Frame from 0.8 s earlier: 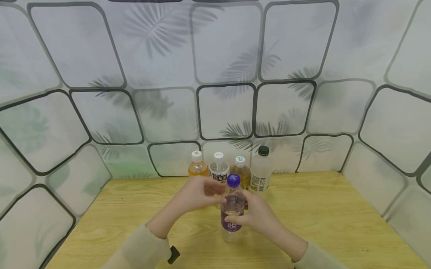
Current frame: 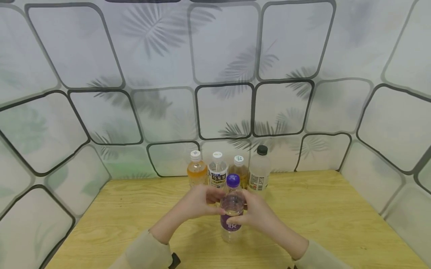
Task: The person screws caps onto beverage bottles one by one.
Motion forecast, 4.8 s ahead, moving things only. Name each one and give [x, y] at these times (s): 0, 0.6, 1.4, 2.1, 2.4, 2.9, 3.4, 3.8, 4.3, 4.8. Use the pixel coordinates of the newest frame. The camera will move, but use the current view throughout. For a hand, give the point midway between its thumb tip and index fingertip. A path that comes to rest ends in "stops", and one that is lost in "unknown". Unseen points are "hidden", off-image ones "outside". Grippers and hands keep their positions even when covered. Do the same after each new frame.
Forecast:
clear water bottle with purple cap and label: [232, 209] [232, 209] [232, 209] [233, 209] [237, 209] [252, 210] [264, 207] [273, 202] [281, 195] [283, 187]
left hand: [226, 203] [228, 206] [231, 210] [232, 209] [236, 208] [248, 208] [258, 207] [264, 203] [268, 203] [275, 198]
right hand: [229, 209] [230, 210] [232, 213] [231, 211] [234, 210] [248, 209] [262, 207] [270, 201] [278, 195] [281, 187]

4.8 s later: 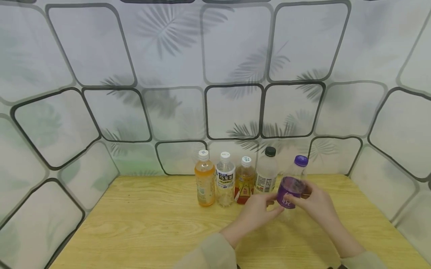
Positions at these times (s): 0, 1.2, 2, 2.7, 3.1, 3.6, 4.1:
clear water bottle with purple cap and label: [291, 189] [289, 178] stops
left hand: [283, 200] [286, 195] [284, 193] [283, 196] [271, 204] [257, 211] [242, 217]
right hand: [288, 189] [287, 179] [285, 177] [284, 180] [287, 187] [288, 196] [279, 206]

